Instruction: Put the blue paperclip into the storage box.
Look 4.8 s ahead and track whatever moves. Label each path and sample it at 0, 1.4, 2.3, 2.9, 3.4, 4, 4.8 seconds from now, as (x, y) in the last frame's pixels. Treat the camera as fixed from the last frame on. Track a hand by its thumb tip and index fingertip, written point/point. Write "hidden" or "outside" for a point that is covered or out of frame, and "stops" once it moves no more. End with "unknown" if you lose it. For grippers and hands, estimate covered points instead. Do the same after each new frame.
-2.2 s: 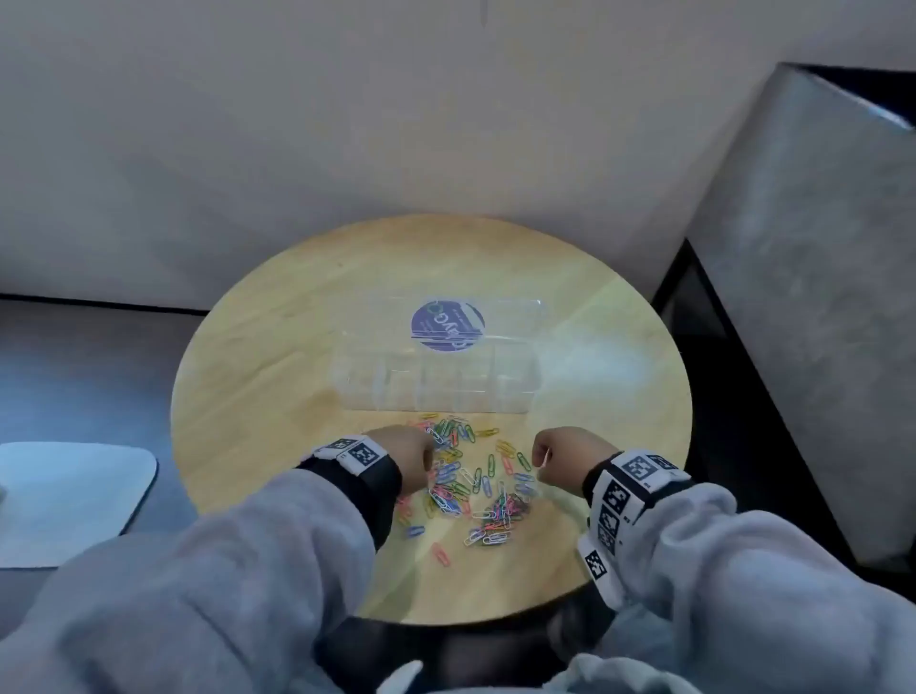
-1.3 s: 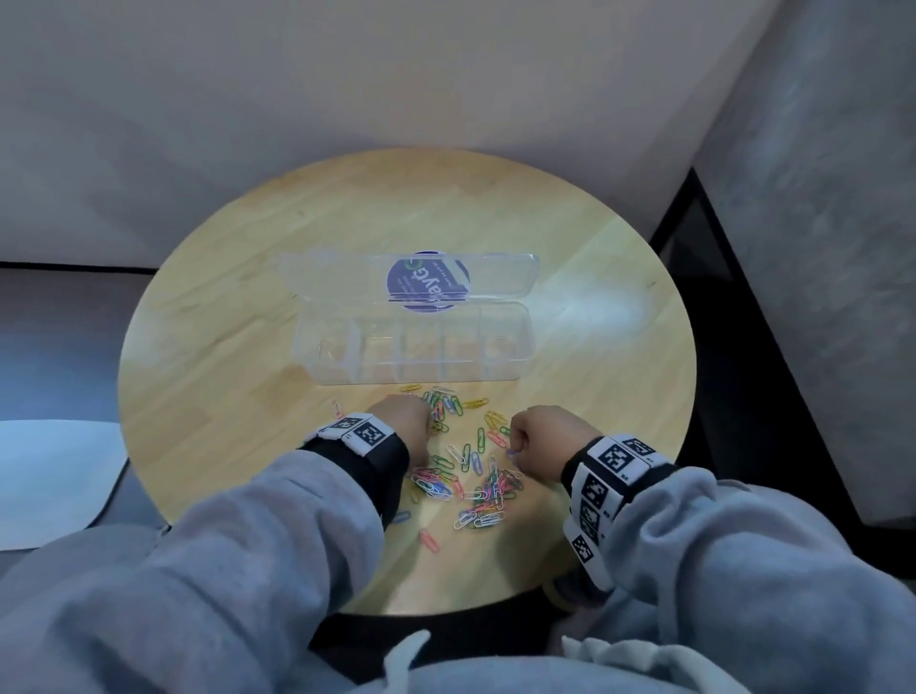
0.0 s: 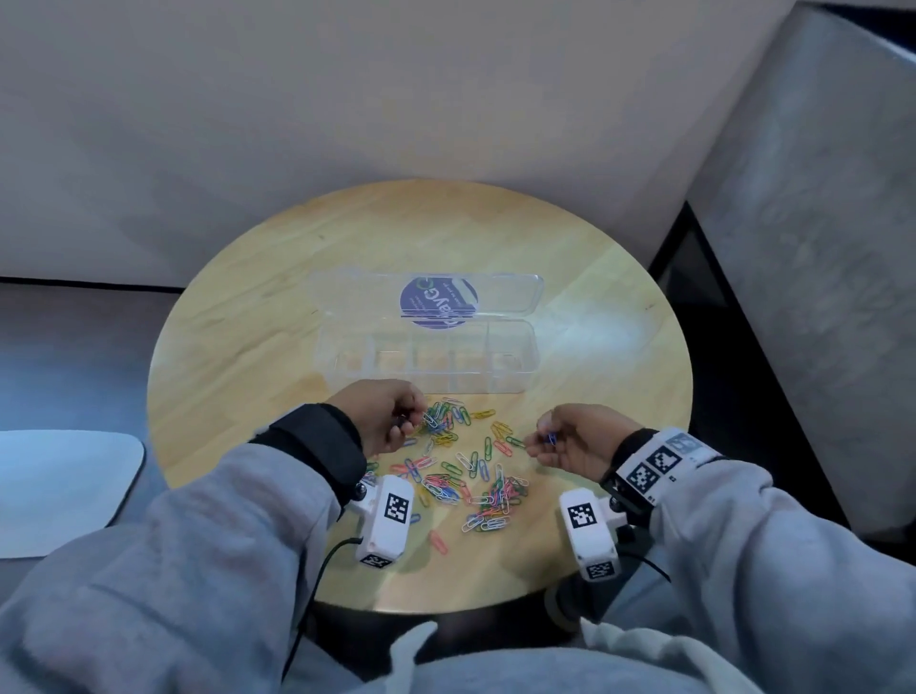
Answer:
left hand: (410, 408)/(420, 407) (412, 404)/(414, 417) (402, 460)/(422, 463) (415, 466)/(421, 468) (411, 405)/(413, 409) (448, 480)/(460, 487) (444, 472)/(446, 475)
right hand: (546, 430)/(542, 429) (502, 460)/(505, 461) (513, 491)/(501, 492) (502, 490)/(493, 486) (502, 474)/(494, 474) (512, 471)/(512, 470) (514, 458)/(526, 454)

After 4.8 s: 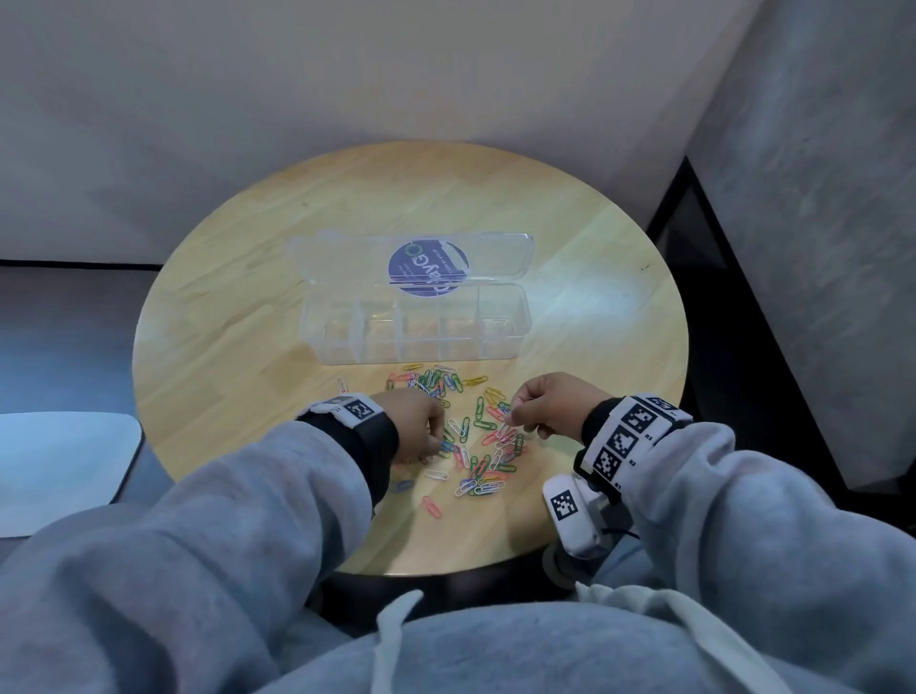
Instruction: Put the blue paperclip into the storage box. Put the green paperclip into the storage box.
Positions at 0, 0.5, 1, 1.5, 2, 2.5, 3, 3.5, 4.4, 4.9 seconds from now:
bunch of blue paperclips: hidden (412, 381) (443, 351) (484, 303) (494, 326) stops
bunch of blue paperclips: hidden (522, 404) (526, 349) (505, 306) (497, 329) stops
left hand: (436, 438)/(438, 441) (419, 378)/(421, 365) (450, 325)/(476, 335) (498, 249)/(510, 281) (476, 356)/(482, 358) (462, 417)/(469, 413) (471, 426)/(462, 428) (459, 391)/(469, 385) (434, 377)/(441, 385) (432, 424)/(446, 426)
right hand: (506, 422)/(518, 418) (509, 394)/(495, 391) (533, 344)/(508, 331) (534, 296)/(523, 284) (523, 357)/(517, 361) (533, 402)/(518, 395) (518, 409)/(521, 417) (517, 410)/(501, 407) (488, 415)/(486, 406) (492, 419)/(497, 427)

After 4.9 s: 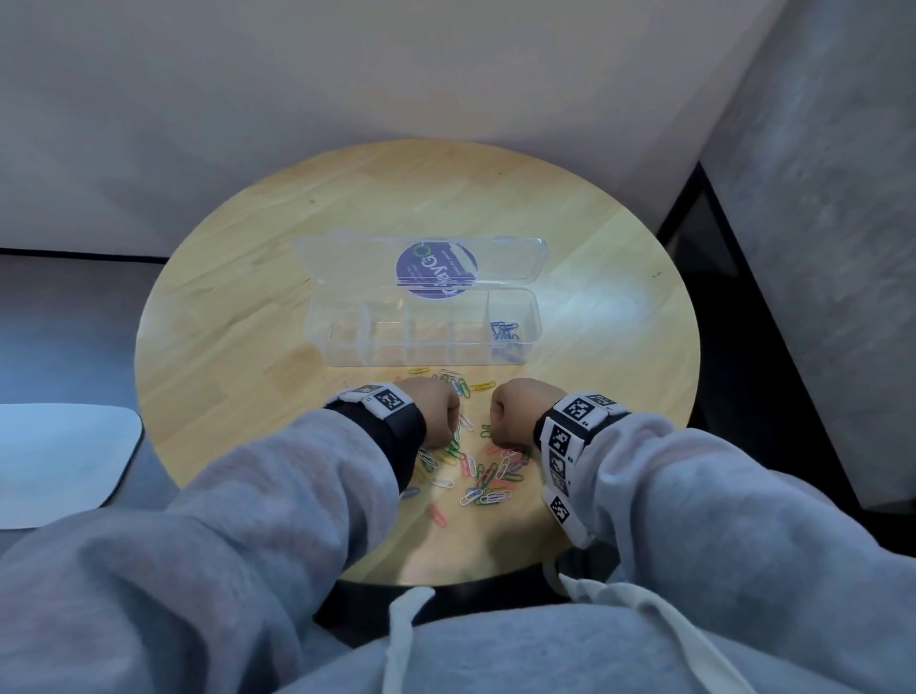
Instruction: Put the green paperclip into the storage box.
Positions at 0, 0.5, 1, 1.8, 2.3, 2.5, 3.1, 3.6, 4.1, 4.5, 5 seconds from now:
bunch of green paperclips: hidden hidden (562, 429) (557, 422) (554, 417) (544, 419) hidden hidden (556, 455) hidden hidden
left hand: (438, 431)/(453, 433) (446, 433)/(450, 432) (453, 435)/(451, 434) (444, 380)/(456, 373) (463, 440)/(471, 435) (458, 446)/(469, 442) (451, 424)/(448, 417) (465, 403)/(449, 386) (473, 463)/(500, 463) (478, 471)/(489, 468) (464, 448)/(473, 443)
right hand: (499, 427)/(504, 435) (528, 393)/(531, 397) (541, 417)/(532, 419) (521, 450)/(544, 455) (534, 403)/(545, 405) (526, 405)/(529, 410) (495, 432)/(493, 426) (502, 430)/(511, 422) (547, 448)/(533, 462) (525, 473)/(516, 467) (516, 455)/(507, 454)

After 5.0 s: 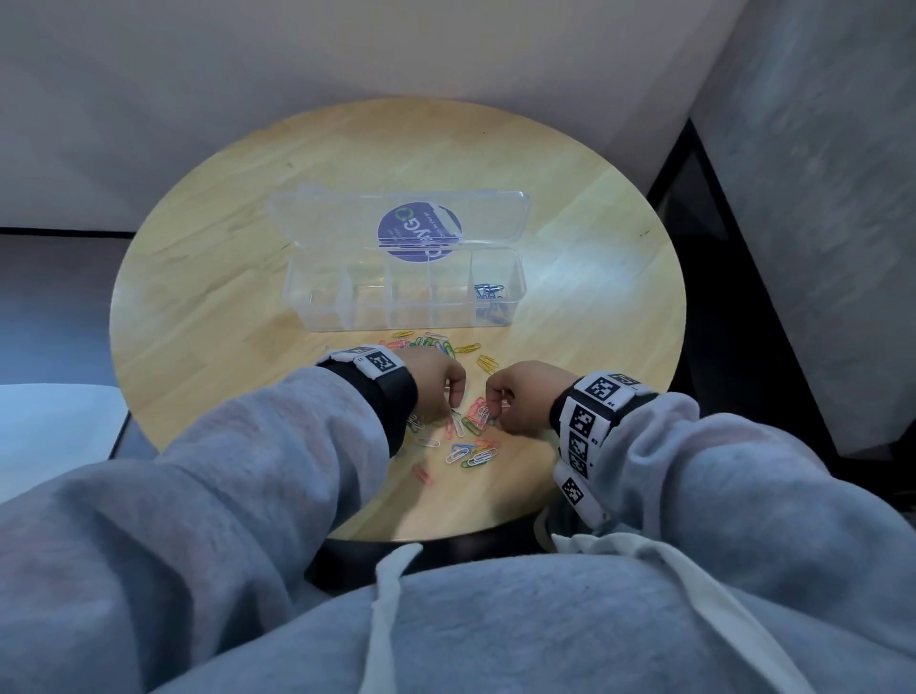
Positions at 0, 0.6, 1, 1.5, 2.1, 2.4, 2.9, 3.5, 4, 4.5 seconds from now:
left hand: (449, 408)/(458, 403) (453, 403)/(456, 393) (445, 404)/(445, 403) (453, 387)/(451, 373) (460, 410)/(469, 402) (475, 427)/(474, 412) (468, 427)/(484, 429) (465, 407)/(458, 403) (397, 357)/(393, 351) (392, 355)/(386, 350)
right hand: (501, 413)/(492, 412) (505, 416)/(500, 415) (504, 418)/(495, 414) (508, 419)/(498, 420) (501, 420)/(503, 403) (507, 417)/(510, 409) (510, 412)/(498, 411) (513, 424)/(517, 416) (497, 421)/(485, 432) (470, 465)/(467, 459)

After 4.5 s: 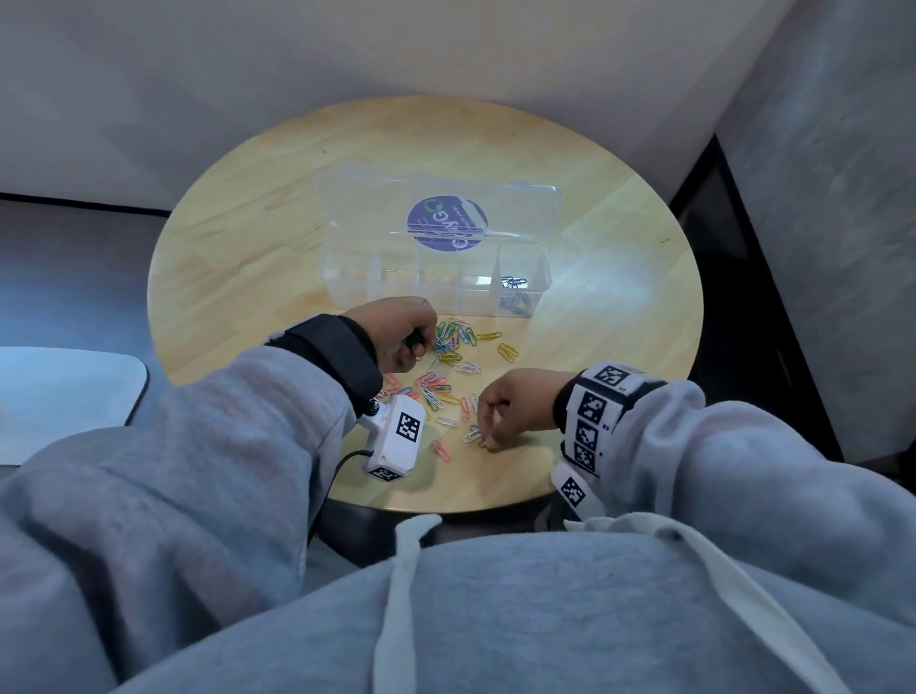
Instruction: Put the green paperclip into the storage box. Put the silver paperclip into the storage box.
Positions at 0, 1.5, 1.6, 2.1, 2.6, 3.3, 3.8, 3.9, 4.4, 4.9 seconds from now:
bunch of green paperclips: (414, 339) (446, 276) (453, 267) (471, 278) stops
bunch of green paperclips: hidden (526, 283) (519, 269) (487, 280) stops
left hand: (421, 333)/(418, 326) (460, 226)/(474, 246) (465, 212)/(481, 239) (481, 209)/(493, 226) (485, 410)/(460, 401) (472, 424)/(458, 417) (465, 385)/(463, 379) (463, 369)/(463, 357) (460, 331)/(470, 334) (480, 355)/(483, 349)
right hand: (488, 444)/(486, 437) (532, 250)/(512, 257) (528, 240)/(508, 246) (524, 242)/(505, 240) (549, 377)/(525, 375) (526, 380)/(508, 381) (526, 387)/(526, 380) (530, 387)/(526, 381) (524, 337)/(522, 341) (519, 361)/(534, 359)

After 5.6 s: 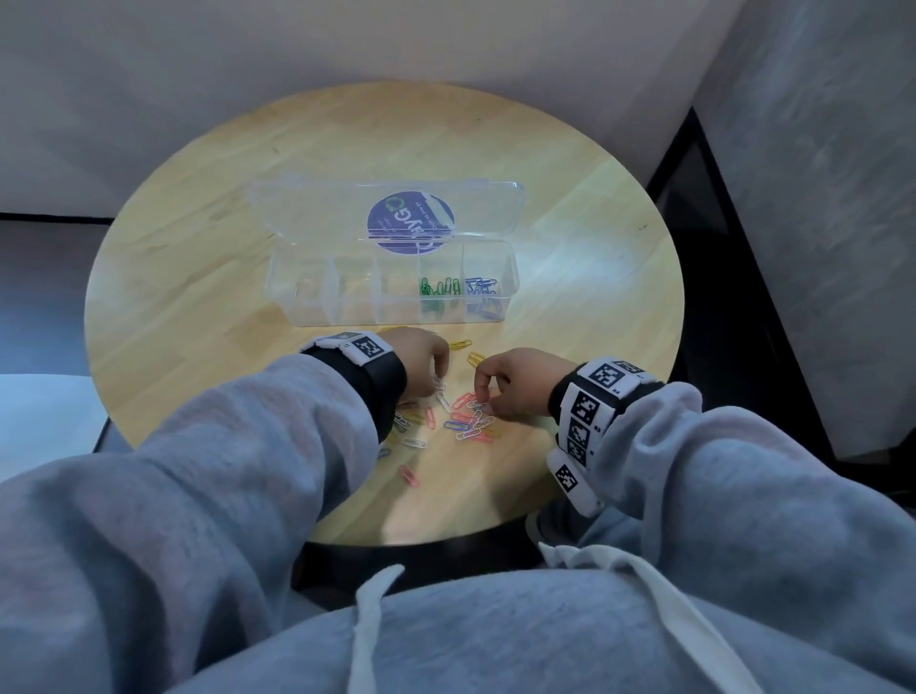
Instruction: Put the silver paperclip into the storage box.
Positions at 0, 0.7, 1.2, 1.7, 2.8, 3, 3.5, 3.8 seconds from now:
bunch of silver paperclips: hidden hidden (414, 368) (408, 350) hidden hidden hidden hidden
bunch of silver paperclips: hidden hidden (504, 385) (520, 385) (522, 377) (522, 376) hidden hidden
left hand: (432, 382)/(443, 371) (427, 399)/(424, 398) (432, 363)/(425, 354) (426, 338)/(442, 333) (447, 395)/(455, 398) (443, 396)/(451, 394) (442, 394)/(443, 392) (427, 368)/(424, 362)
right hand: (486, 403)/(479, 399) (480, 396)/(475, 388) (493, 374)/(496, 368) (498, 374)/(496, 367) (508, 371)/(511, 370) (506, 367)/(493, 362) (490, 410)/(483, 402) (476, 422)/(465, 410)

